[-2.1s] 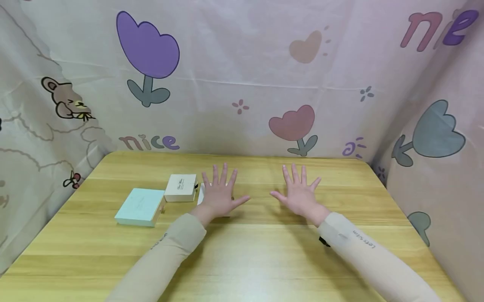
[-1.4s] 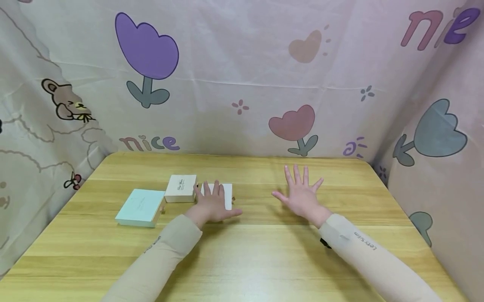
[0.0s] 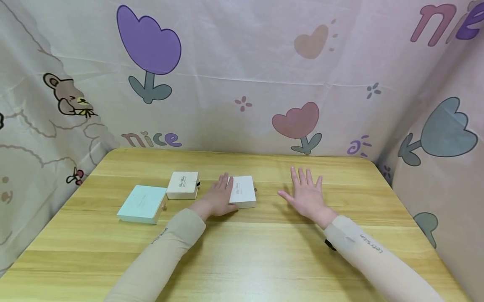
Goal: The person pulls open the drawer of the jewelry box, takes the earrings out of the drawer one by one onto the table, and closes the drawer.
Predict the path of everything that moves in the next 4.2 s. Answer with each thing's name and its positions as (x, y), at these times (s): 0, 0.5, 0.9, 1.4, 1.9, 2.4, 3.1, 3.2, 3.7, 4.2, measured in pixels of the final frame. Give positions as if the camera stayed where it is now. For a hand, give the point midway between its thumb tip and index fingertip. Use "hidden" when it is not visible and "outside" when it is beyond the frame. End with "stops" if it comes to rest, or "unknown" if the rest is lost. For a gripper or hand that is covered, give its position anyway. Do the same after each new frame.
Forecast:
white jewelry box: (242, 191) (252, 191) (256, 191) stops
left hand: (231, 193) (241, 192) (245, 191) unknown
right hand: (282, 180) (282, 181) (283, 182) (271, 185) (266, 190) (267, 189) (274, 191) stops

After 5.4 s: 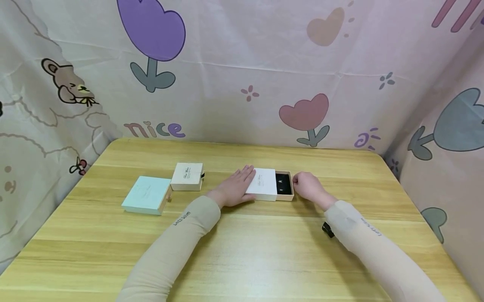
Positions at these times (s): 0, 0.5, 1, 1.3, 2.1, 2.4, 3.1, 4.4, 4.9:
small silver earring: (281, 181) (281, 181) (282, 181) (282, 182) (302, 170) (312, 175) (316, 175) hidden hidden
right hand: (295, 187) (281, 179) (277, 183) (280, 183) (301, 171) (311, 176) (315, 174) (282, 191) (284, 191)

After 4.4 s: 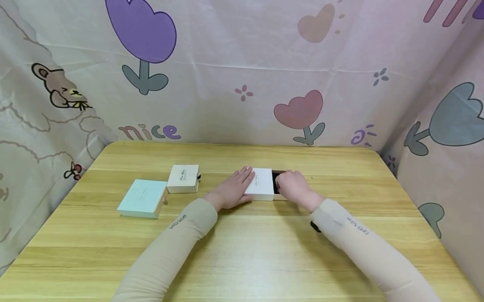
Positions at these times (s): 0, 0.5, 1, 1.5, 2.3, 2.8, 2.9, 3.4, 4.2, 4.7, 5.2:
small silver earring: hidden (279, 188) (288, 180) (314, 177) (319, 181) stops
right hand: (279, 191) (280, 191) (288, 181) (315, 178) (321, 184) (323, 181) (320, 178) (287, 181) (282, 183) (279, 183) (273, 183)

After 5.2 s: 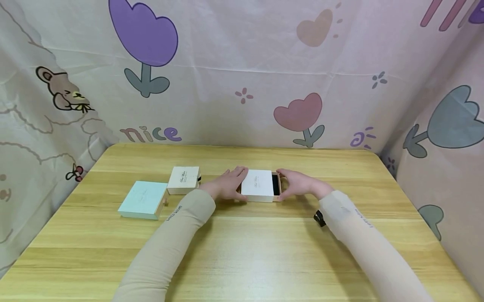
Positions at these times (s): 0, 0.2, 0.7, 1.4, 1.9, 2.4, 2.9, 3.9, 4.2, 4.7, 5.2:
white jewelry box: (259, 185) (259, 185) (257, 185) (258, 184) (266, 171) stops
cream jewelry box with black tab: (184, 180) (184, 180) (184, 180) (184, 180) (184, 180) (184, 180) (194, 182) (214, 188) (222, 189) (226, 190) (235, 192)
right hand: (273, 185) (271, 185) (269, 185) (264, 187) (271, 173) (270, 169) (275, 166) (293, 174) (295, 175) (299, 176) (295, 179)

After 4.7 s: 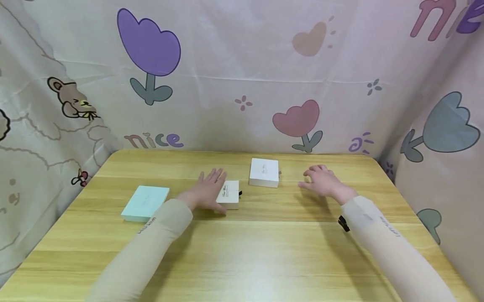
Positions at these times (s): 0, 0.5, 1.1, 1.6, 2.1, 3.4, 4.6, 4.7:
cream jewelry box with black tab: (226, 194) (235, 195) (245, 197) (246, 197) hidden (250, 196) stops
right hand: (298, 180) (293, 183) (288, 185) (285, 183) (264, 196) (272, 197) (277, 198) (277, 198)

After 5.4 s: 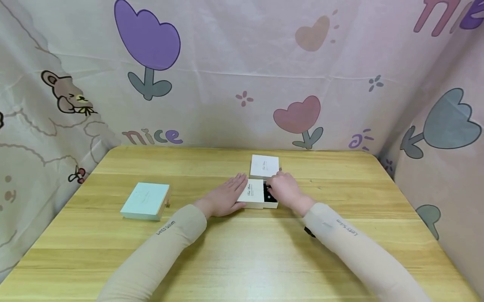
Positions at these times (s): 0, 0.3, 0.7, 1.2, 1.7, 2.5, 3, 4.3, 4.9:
pearl earring: (268, 187) (268, 186) (268, 183) (312, 173) (321, 179) stops
pearl earring: (269, 196) (269, 196) (269, 196) (269, 196) (269, 196) (269, 196) (269, 196) (276, 186) (323, 178)
right hand: (266, 191) (265, 190) (267, 186) (311, 173) (322, 182) (318, 178) (281, 181) (274, 190) (321, 181)

